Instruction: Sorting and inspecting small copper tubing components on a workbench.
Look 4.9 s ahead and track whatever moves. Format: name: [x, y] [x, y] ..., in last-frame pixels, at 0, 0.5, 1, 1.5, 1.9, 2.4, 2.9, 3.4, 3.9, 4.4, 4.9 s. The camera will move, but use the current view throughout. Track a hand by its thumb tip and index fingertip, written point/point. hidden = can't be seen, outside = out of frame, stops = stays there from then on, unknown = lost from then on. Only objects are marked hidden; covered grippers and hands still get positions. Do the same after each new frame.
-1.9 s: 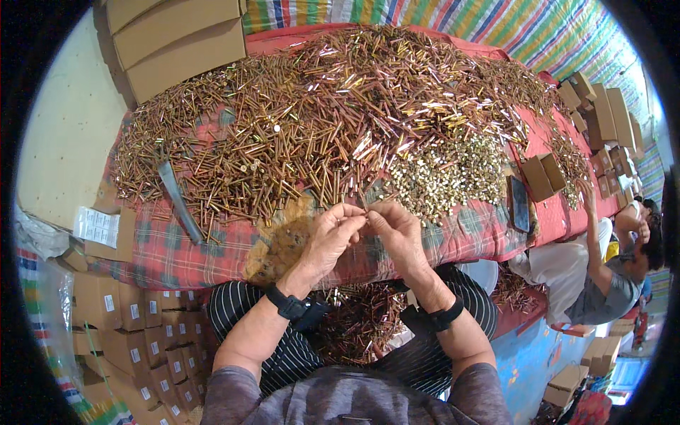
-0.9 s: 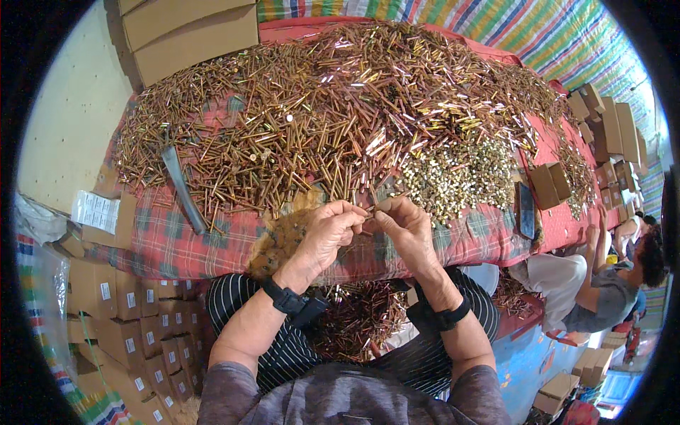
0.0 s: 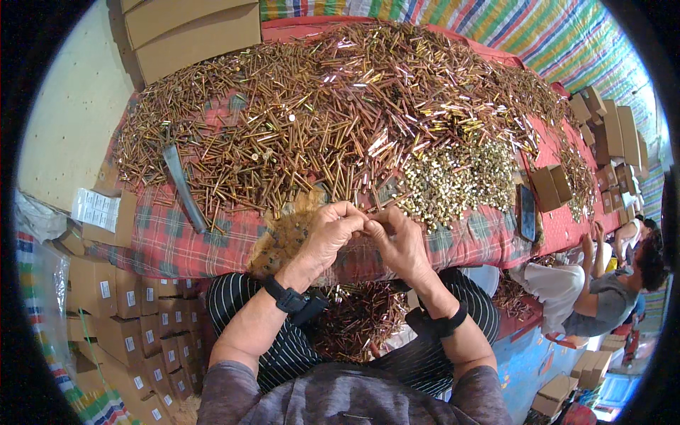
copper-colored sleeve bolt: hidden hidden [359, 218] [374, 213] [371, 213] [353, 211] [360, 215] [361, 218] hidden hidden hidden
left hand: [364, 222]/[364, 221] [353, 238]/[355, 232] [359, 212]/[364, 208] [365, 221]/[372, 214] [368, 218]/[372, 212] [350, 211]/[352, 208] [354, 214]/[355, 213] [360, 222]/[358, 222] [373, 248]/[374, 249] [346, 210]/[352, 206] [360, 211]/[368, 206]
right hand: [372, 223]/[374, 227] [374, 208]/[384, 203] [387, 203]/[388, 190] [387, 209]/[401, 191] [382, 209]/[375, 214] [382, 217]/[385, 213] [371, 217]/[369, 215] [369, 226]/[374, 224] [374, 217]/[378, 239] [391, 215]/[388, 207] [398, 195]/[402, 180]

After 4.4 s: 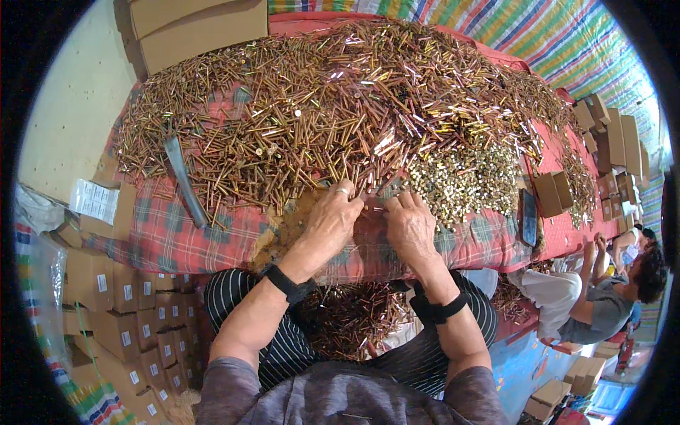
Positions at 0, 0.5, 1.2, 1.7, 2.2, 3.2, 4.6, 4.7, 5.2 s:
copper-colored sleeve bolt: hidden [372, 208] [381, 210] [358, 210] [363, 211] [370, 221] hidden hidden hidden
left hand: [351, 209]/[357, 206] [365, 211]/[373, 206] [374, 217]/[377, 211] [357, 208]/[361, 206] [362, 211]/[363, 210] [369, 231]/[371, 233] [371, 221]/[375, 216] [371, 218]/[375, 214] [374, 214]/[371, 214]
right hand: [396, 216]/[392, 208] [404, 196]/[408, 181] [395, 206]/[395, 196] [389, 216]/[389, 210] [383, 207]/[380, 206] [379, 218]/[385, 226] [408, 199]/[414, 189] [406, 202]/[412, 192] [407, 202]/[410, 196]

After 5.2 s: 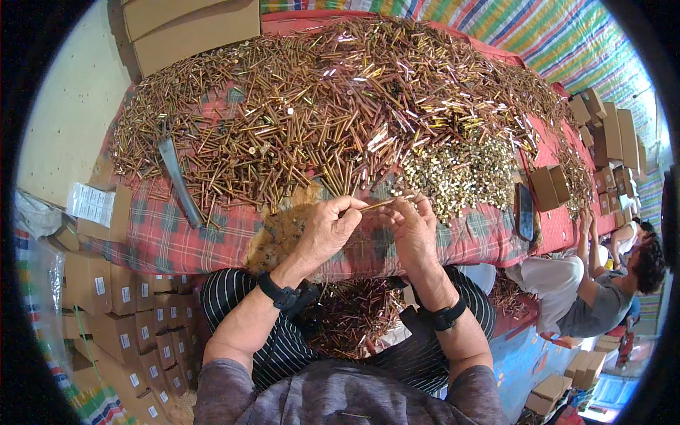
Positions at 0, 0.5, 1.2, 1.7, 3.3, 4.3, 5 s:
copper-colored sleeve bolt: [375, 206] [374, 207] [354, 207] [355, 207] [361, 212] hidden hidden
left hand: [368, 211]/[365, 211] [364, 211]/[364, 209] [352, 201]/[358, 201] [356, 205]/[358, 205] [360, 213]/[359, 212] [336, 196]/[335, 179] [335, 217]/[348, 187]
right hand: [402, 197]/[404, 191] [400, 199]/[400, 195] [396, 224]/[394, 217] [380, 205]/[374, 205] [370, 213]/[372, 213] [349, 195]/[352, 174] [387, 192]/[390, 183]

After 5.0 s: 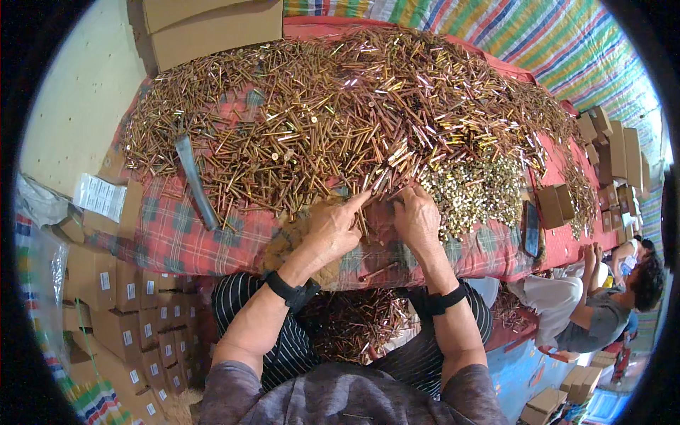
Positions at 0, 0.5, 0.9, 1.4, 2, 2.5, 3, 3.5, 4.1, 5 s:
copper-colored sleeve bolt: hidden [357, 203] [386, 207] [382, 217] [367, 222] [368, 221] [373, 224] [376, 229] hidden hidden
left hand: [351, 227]/[365, 197] [361, 210]/[365, 192] [374, 218]/[381, 210] [376, 223]/[381, 216] [369, 220]/[373, 216] [366, 219]/[369, 217] [368, 221]/[369, 221] [372, 229]/[370, 228] [378, 251]/[378, 248] [372, 207]/[373, 202]
right hand: [401, 204]/[405, 195] [399, 202]/[399, 193] [410, 198]/[410, 191] [394, 217]/[390, 217] [410, 211]/[407, 205] [395, 210]/[395, 210] [381, 224]/[381, 222] [382, 225]/[387, 236] [391, 220]/[398, 234] [398, 211]/[404, 207]

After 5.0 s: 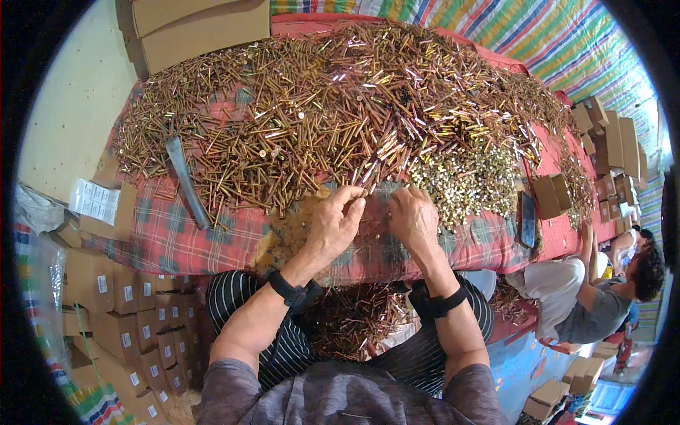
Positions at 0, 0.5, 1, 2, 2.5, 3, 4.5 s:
copper-colored sleeve bolt: hidden [358, 212] [379, 212] [358, 216] [361, 217] [365, 219] hidden
left hand: [363, 202]/[364, 196] [360, 204]/[364, 204] [371, 216]/[377, 210] [357, 211]/[360, 212] [357, 213]/[358, 213] [360, 216]/[357, 217] [345, 224]/[348, 208]
right hand: [390, 205]/[397, 200] [401, 179]/[409, 165] [392, 204]/[403, 185] [395, 210]/[397, 207] [381, 211]/[376, 206] [374, 223]/[373, 215] [368, 190]/[377, 189]

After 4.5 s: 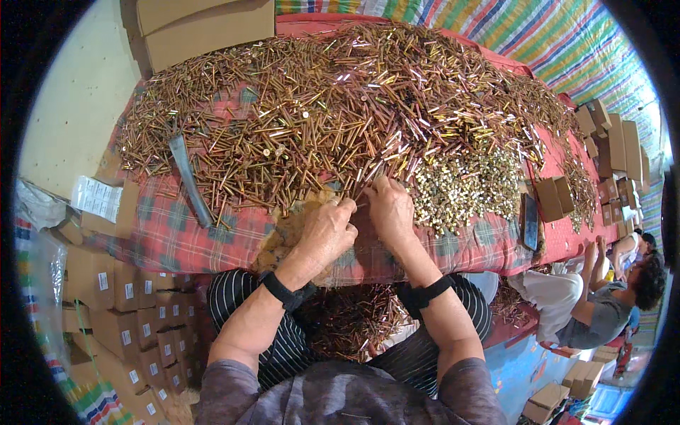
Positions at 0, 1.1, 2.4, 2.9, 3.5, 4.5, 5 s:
copper-colored sleeve bolt: hidden [380, 211] [364, 214] [374, 218] [375, 224] hidden hidden
left hand: [348, 224]/[350, 209] [371, 217]/[377, 213] [365, 211]/[371, 208] [367, 214]/[369, 213] [372, 224]/[370, 224] [355, 219]/[349, 199] [357, 206]/[365, 205]
right hand: [370, 191]/[380, 189] [397, 203]/[409, 190] [387, 225]/[392, 221] [385, 219]/[381, 213] [379, 219]/[382, 224] [401, 204]/[401, 195] [411, 210]/[412, 203]

